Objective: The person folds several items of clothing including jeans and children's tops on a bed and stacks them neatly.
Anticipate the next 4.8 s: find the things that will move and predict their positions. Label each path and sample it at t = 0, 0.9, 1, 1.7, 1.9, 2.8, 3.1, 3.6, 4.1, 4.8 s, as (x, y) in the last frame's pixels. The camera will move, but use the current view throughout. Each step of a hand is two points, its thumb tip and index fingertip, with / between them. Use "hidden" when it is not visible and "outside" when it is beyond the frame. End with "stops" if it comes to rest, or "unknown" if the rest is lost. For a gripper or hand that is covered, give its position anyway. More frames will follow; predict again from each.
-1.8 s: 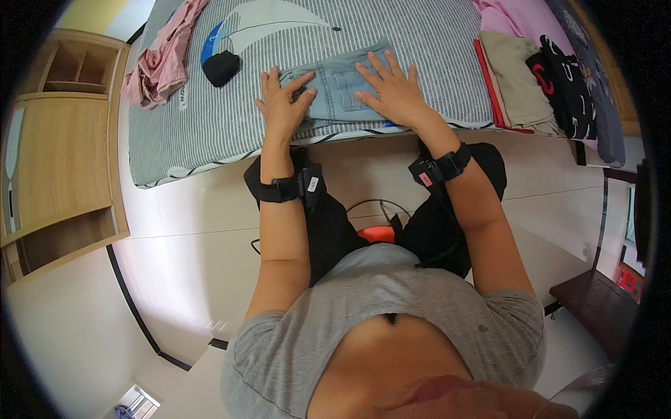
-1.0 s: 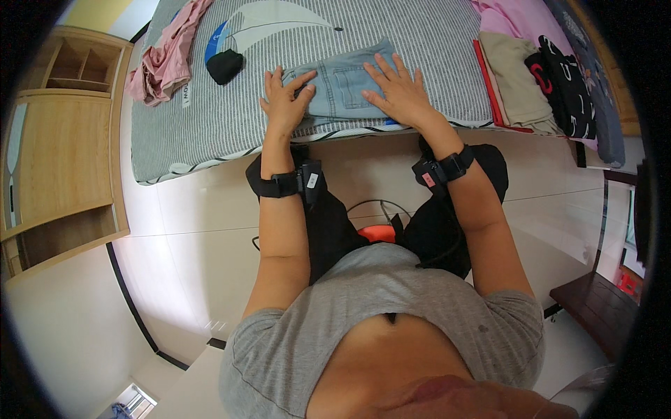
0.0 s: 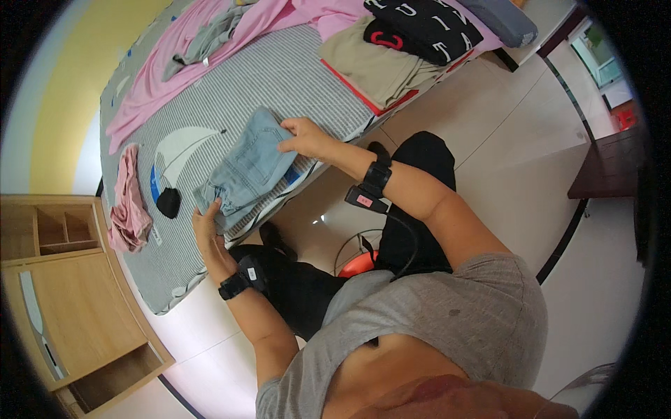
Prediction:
folded light blue jeans: (247, 166) (403, 31) (406, 35) (410, 35) (412, 34) (398, 36) (399, 39) (402, 42) (396, 40) (396, 40)
left hand: (218, 199)/(207, 196) (363, 54)/(353, 49) (365, 54)/(354, 49) (369, 44)/(349, 41) (381, 47)/(366, 43) (348, 41)/(348, 40) (349, 50)/(341, 48) (387, 72)/(361, 42) (392, 90)/(363, 51) (177, 136)/(184, 132)
right hand: (280, 147)/(277, 134) (446, 22)/(449, 16) (449, 18)/(453, 12) (446, 23)/(450, 21) (446, 22)/(450, 21) (435, 20)/outside (413, 26)/(407, 10) (388, 44)/(390, 19) (392, 47)/(391, 20) (307, 47)/(303, 21)

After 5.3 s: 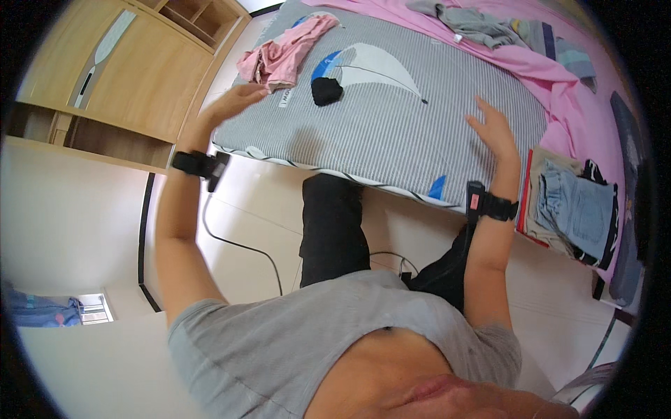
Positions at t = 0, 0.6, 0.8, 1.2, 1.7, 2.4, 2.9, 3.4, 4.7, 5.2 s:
small black cloth bundle: (326, 91) (326, 91) (333, 90) (401, 86) (521, 87) (548, 108) stops
pink child's zip jacket: (283, 54) (283, 54) (283, 54) (283, 54) (283, 54) (300, 61) (373, 118) (419, 145) (422, 137) (415, 143)
left hand: (267, 94)/(266, 90) (300, 81)/(298, 85) (327, 86)/(326, 91) (392, 84)/(392, 83) (327, 73)/(321, 70) (334, 73)/(340, 70) (420, 142)/(431, 140) (371, 134)/(371, 118) (342, 100)/(344, 107) (358, 151)/(360, 143)
right hand: (468, 118)/(477, 97) (442, 135)/(450, 117) (443, 131)/(450, 115) (426, 109)/(431, 100) (509, 101)/(506, 100) (468, 97)/(462, 96) (424, 129)/(418, 117) (473, 146)/(471, 133) (493, 160)/(487, 161) (473, 176)/(477, 169)

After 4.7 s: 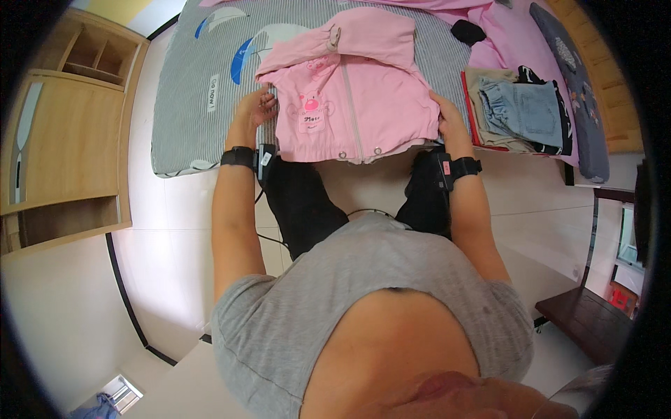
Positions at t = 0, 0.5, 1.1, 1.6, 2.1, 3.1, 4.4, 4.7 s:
pink child's zip jacket: (352, 92) (349, 99) (351, 106) (353, 104) (354, 104) (355, 107) (352, 90) (356, 99)
left hand: (265, 84)/(268, 90) (298, 125)/(296, 118) (293, 100)/(292, 90) (250, 95)/(247, 87) (254, 75)/(248, 65) (291, 65)/(291, 60) (241, 30)/(241, 30) (193, 13)/(197, 21)
right hand: (427, 91)/(421, 94) (415, 110)/(415, 103) (371, 101)/(374, 69) (409, 60)/(415, 46) (424, 47)/(446, 36) (403, 49)/(404, 38) (432, 11)/(433, 14) outside/(483, 3)

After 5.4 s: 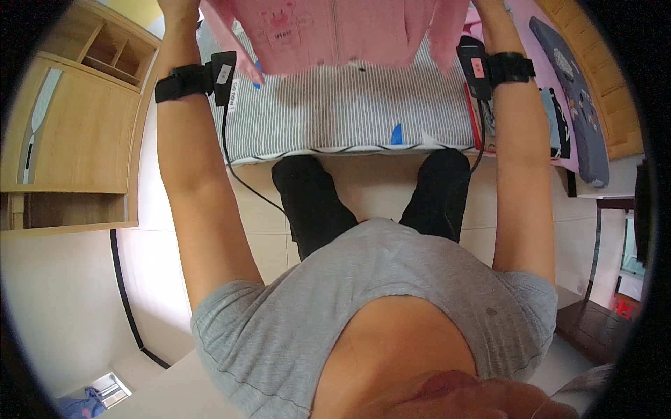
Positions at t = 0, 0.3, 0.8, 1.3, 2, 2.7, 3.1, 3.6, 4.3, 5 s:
pink child's zip jacket: (338, 26) (314, 28) (359, 86) (361, 97) stops
left hand: outside (231, 32)/(230, 26) (292, 141)/(291, 136) (291, 138)/(291, 137) (269, 107)/(271, 102) (320, 126)/(335, 110) (317, 130)/(320, 115) (316, 129)/(319, 122) (328, 119)/(328, 99) (385, 125)/(389, 99)
right hand: outside (453, 13)/(458, 17) (437, 120)/(441, 118) (427, 129)/(427, 125) (387, 140)/(383, 135) (386, 119)/(386, 120) (375, 102)/(372, 83) (400, 95)/(398, 90) (421, 86)/(429, 77) (445, 72)/(438, 70)

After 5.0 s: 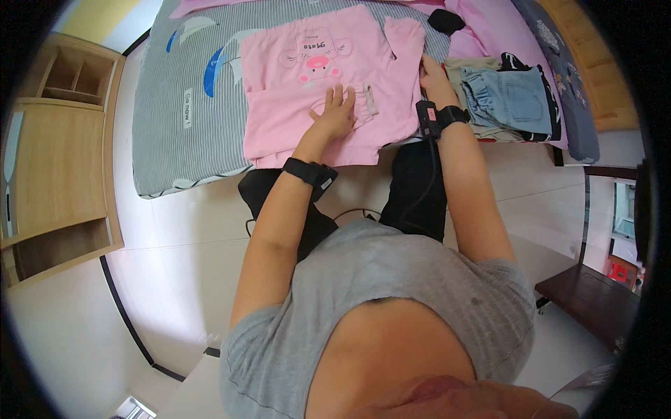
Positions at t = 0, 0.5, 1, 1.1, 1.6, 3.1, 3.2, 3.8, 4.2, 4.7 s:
pink child's zip jacket: (320, 89) (326, 89) (317, 93) (317, 92) (323, 90) (327, 93) (326, 95) (325, 96) (322, 101) (325, 117)
left hand: (353, 119)/(354, 90) (355, 117)/(358, 89) (251, 104)/(265, 98) (261, 103)/(267, 100) (286, 109)/(285, 109) (246, 88)/(246, 88) (244, 79)/(246, 80) (249, 49)/(252, 50) (233, 105)/(240, 96) (244, 149)/(248, 137)
right hand: (415, 51)/(407, 50) (432, 38)/(432, 32) (373, 115)/(361, 100) (381, 114)/(374, 104) (369, 105)/(374, 81) (390, 52)/(394, 55) (386, 45)/(388, 48) (367, 20)/(366, 23) (405, 62)/(396, 54) (418, 106)/(410, 101)

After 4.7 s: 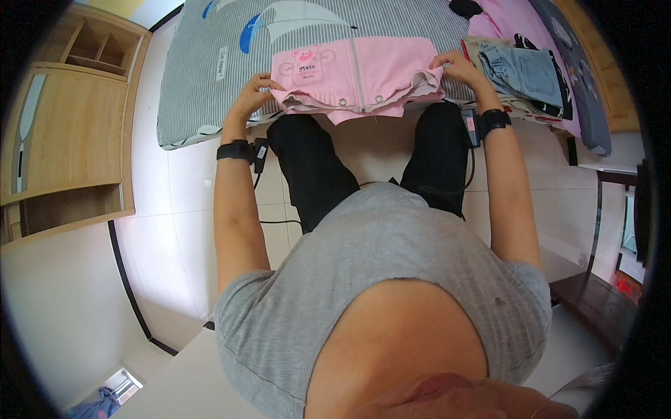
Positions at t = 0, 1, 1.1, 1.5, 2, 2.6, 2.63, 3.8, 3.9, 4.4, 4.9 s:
pink child's zip jacket: (355, 76) (358, 80) (358, 80) (358, 80) (360, 81) (358, 81) (356, 82) (393, 57) (396, 54) (420, 54) (440, 86)
left hand: (275, 98)/(281, 87) (341, 104)/(330, 71) (339, 105)/(327, 71) (316, 102)/(296, 69) (290, 86)/(274, 79) (297, 88)/(291, 87) (294, 89)/(290, 88) (409, 88)/(412, 95) (427, 82)/(431, 90) (460, 103)/(461, 116) (369, 44)/(376, 50)
right hand: (441, 74)/(434, 70) (370, 86)/(372, 62) (372, 86)/(374, 62) (399, 81)/(404, 60) (427, 76)/(439, 73) (424, 82)/(428, 85) (422, 82)/(426, 84) (419, 72)/(419, 84) (434, 87)/(431, 110) (470, 85)/(463, 88) (488, 113)/(485, 109)

